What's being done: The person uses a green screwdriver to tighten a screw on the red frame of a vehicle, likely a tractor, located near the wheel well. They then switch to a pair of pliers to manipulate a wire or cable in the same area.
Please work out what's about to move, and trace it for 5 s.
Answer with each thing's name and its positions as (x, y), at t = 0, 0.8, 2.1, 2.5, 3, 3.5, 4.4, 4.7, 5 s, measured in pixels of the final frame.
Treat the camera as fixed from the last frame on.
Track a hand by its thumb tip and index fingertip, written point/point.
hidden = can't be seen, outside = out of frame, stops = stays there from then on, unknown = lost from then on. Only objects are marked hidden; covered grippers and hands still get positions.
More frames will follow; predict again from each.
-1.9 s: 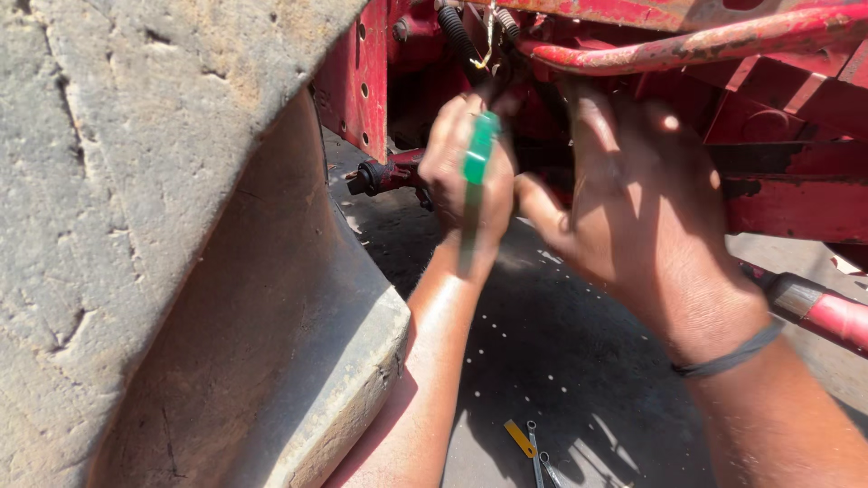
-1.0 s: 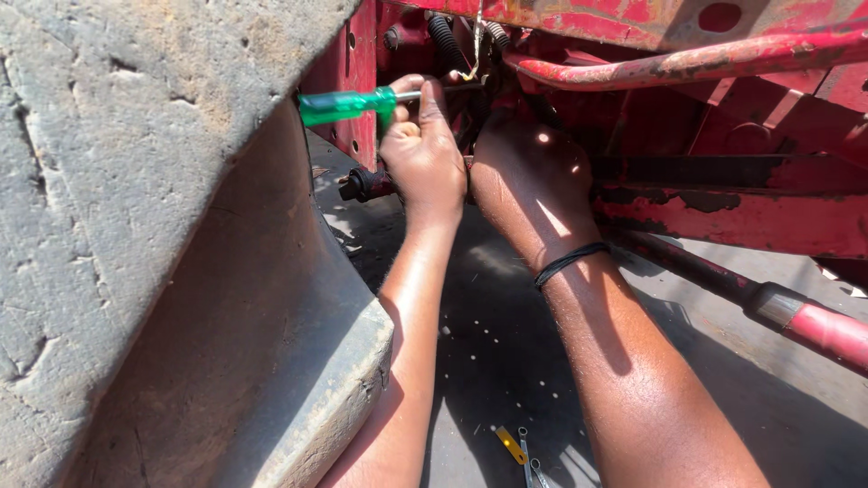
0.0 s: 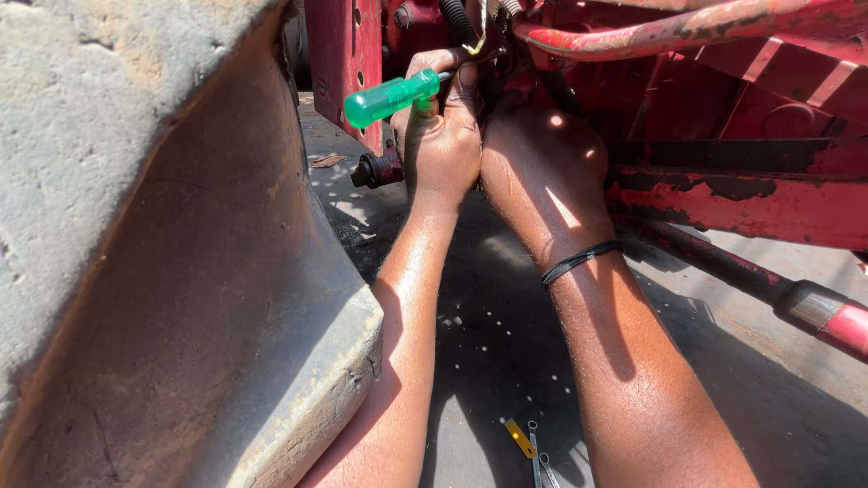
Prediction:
green-handled screwdriver: (425, 84) (392, 58) (388, 64) (387, 61) (385, 58) (378, 62) (384, 66) (384, 63) (375, 62)
left hand: (466, 66)/(465, 61) (438, 50)/(442, 44) (440, 51)/(439, 44) (443, 52)/(439, 46) (436, 47)/(444, 41) (433, 49)/(443, 47) (430, 56)/(427, 52) (438, 52)/(436, 53) (431, 47)/(434, 48)

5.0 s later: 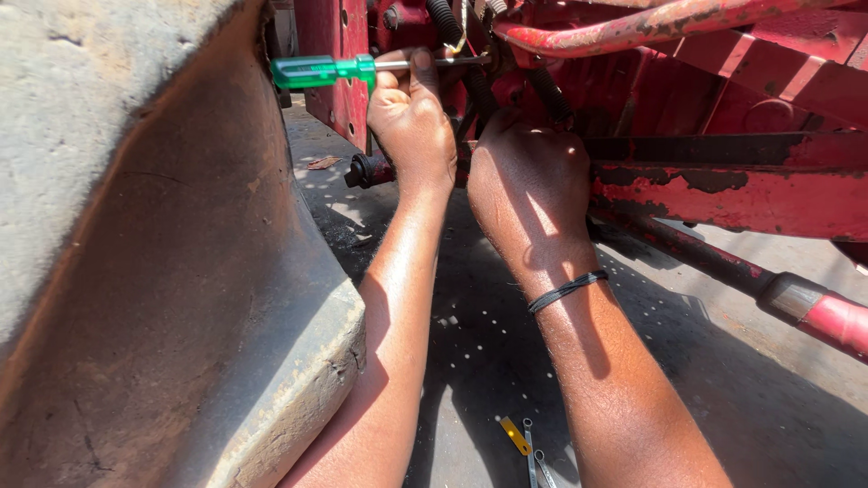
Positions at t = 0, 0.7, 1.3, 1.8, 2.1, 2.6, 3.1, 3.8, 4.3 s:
green-handled screwdriver: (368, 66) (379, 69) (387, 75) (388, 67) (390, 70) (391, 62) (386, 66) (381, 73) (382, 80)
left hand: (422, 51)/(425, 53) (430, 53)/(431, 53) (442, 64)/(450, 61) (441, 59)/(448, 61) (441, 59)/(448, 59) (443, 57)/(449, 60) (439, 57)/(446, 59) (430, 64)/(437, 65) (435, 60)/(441, 65)

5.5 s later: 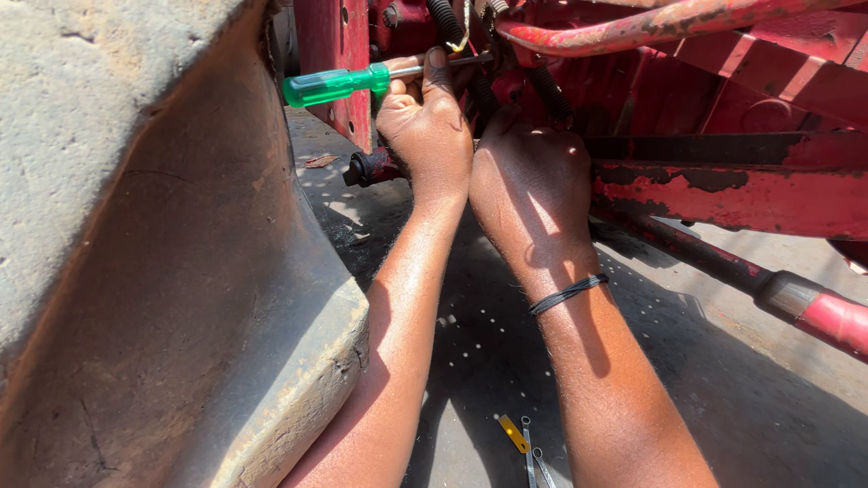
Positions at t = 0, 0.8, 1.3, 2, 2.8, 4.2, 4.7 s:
green-handled screwdriver: (378, 76) (373, 75) (375, 80) (388, 72) (392, 61) stops

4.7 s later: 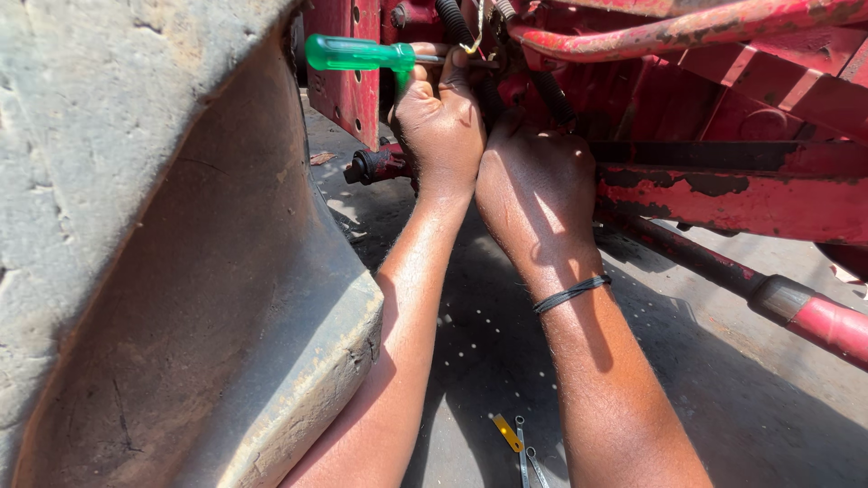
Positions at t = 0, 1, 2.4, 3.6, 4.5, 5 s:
green-handled screwdriver: (403, 57) (395, 59) (384, 47) (380, 57) (390, 57) (392, 55)
left hand: (454, 57)/(454, 57) (448, 51)/(450, 53) (437, 41)/(439, 46) (438, 48)/(439, 53) (444, 47)/(442, 49) (446, 49)/(448, 49)

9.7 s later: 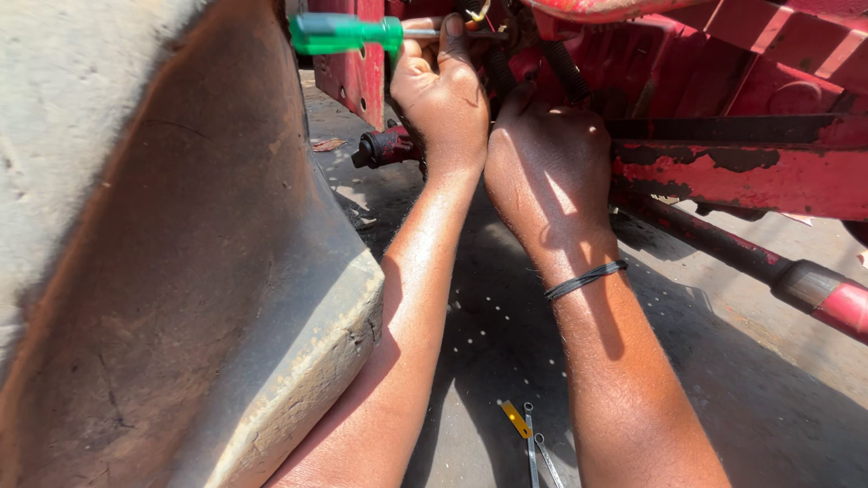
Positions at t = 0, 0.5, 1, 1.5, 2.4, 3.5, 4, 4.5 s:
green-handled screwdriver: (391, 33) (396, 33) (378, 45) (387, 37) (406, 31) (405, 29) (404, 26) (399, 20)
left hand: (448, 17)/(455, 25) (457, 22)/(462, 22) (436, 20)/(435, 28) (444, 18)/(448, 24) (456, 26)/(454, 21) (459, 26)/(458, 20) stops
right hand: (512, 122)/(524, 117) (512, 123)/(525, 112) (516, 125)/(531, 97) (514, 123)/(529, 103) (512, 123)/(527, 109) (511, 120)/(524, 115) (512, 121)/(527, 105) (513, 123)/(528, 103)

